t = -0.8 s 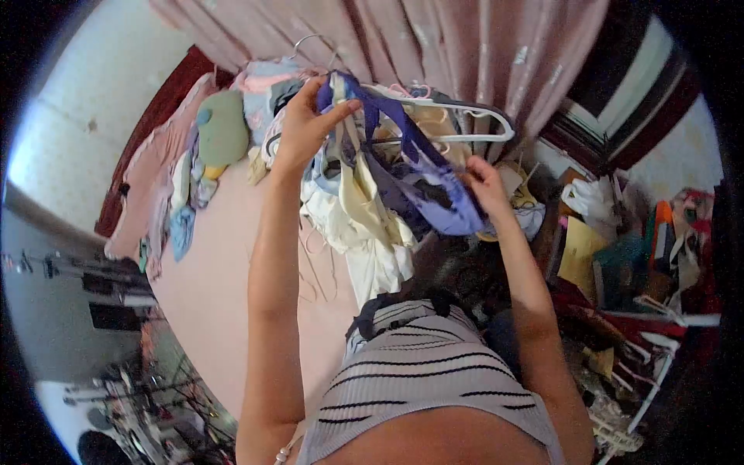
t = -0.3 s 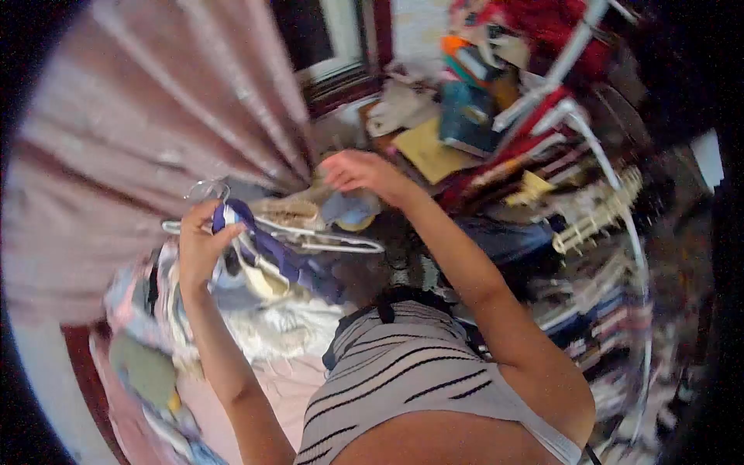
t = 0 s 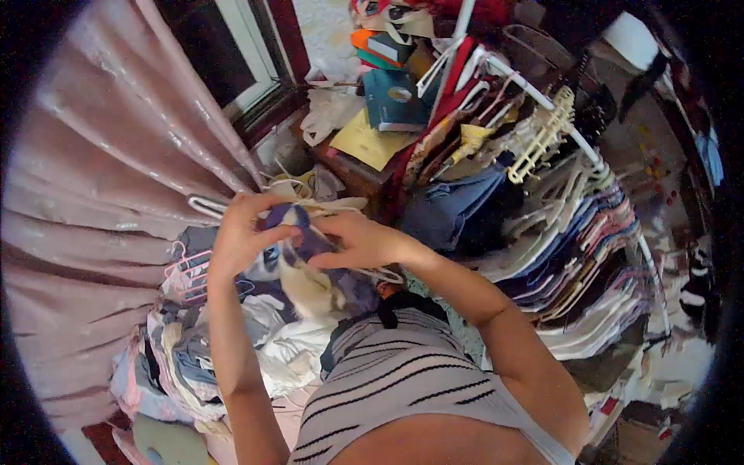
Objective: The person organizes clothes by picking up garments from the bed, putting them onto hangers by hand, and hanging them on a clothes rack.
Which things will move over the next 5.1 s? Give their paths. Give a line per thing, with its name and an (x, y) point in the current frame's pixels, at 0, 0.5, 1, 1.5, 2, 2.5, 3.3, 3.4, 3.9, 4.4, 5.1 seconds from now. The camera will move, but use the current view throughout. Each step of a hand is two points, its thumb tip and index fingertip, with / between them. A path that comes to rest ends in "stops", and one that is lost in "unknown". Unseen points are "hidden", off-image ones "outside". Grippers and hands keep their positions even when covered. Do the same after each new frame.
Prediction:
bunch of hangers with purple and cream bras: (308, 256) (405, 267) (434, 260) (445, 284) (456, 269) (446, 258) (413, 249) (396, 242) (425, 211) (424, 206) (448, 143)
dark red garment on a hanger: (428, 134) (428, 134) (428, 134) (428, 134) (428, 134) (485, 103) (471, 122) (470, 127) (477, 116) (502, 147) (477, 168)
yellow garment on a hanger: (471, 139) (471, 139) (471, 139) (471, 139) (499, 151) (492, 150) (486, 150) (486, 150) (488, 153) (515, 182) (510, 182)
cream multi-clip hanger: (543, 136) (543, 136) (543, 136) (543, 136) (543, 136) (543, 136) (543, 136) (543, 136) (543, 136) (571, 165) (570, 167)
left hand: (292, 230)/(282, 205) (374, 178)/(373, 165) (394, 177)/(381, 147) (450, 143)/(436, 118) (482, 164)/(477, 155) (473, 157)/(473, 148) (476, 142)/(470, 129) (480, 148)/(475, 138) (481, 133)/(461, 118) (517, 128)/(514, 136) (418, 176)/(417, 179)
right hand: (316, 270)/(307, 240) (438, 256)/(426, 251) (485, 241)/(468, 237) (498, 307)/(487, 297) (495, 298)/(485, 290) (472, 289)/(464, 280) (411, 288)/(401, 280) (394, 274)/(385, 268) (454, 203)/(446, 200) (445, 192)/(445, 186) (469, 102)/(472, 106)

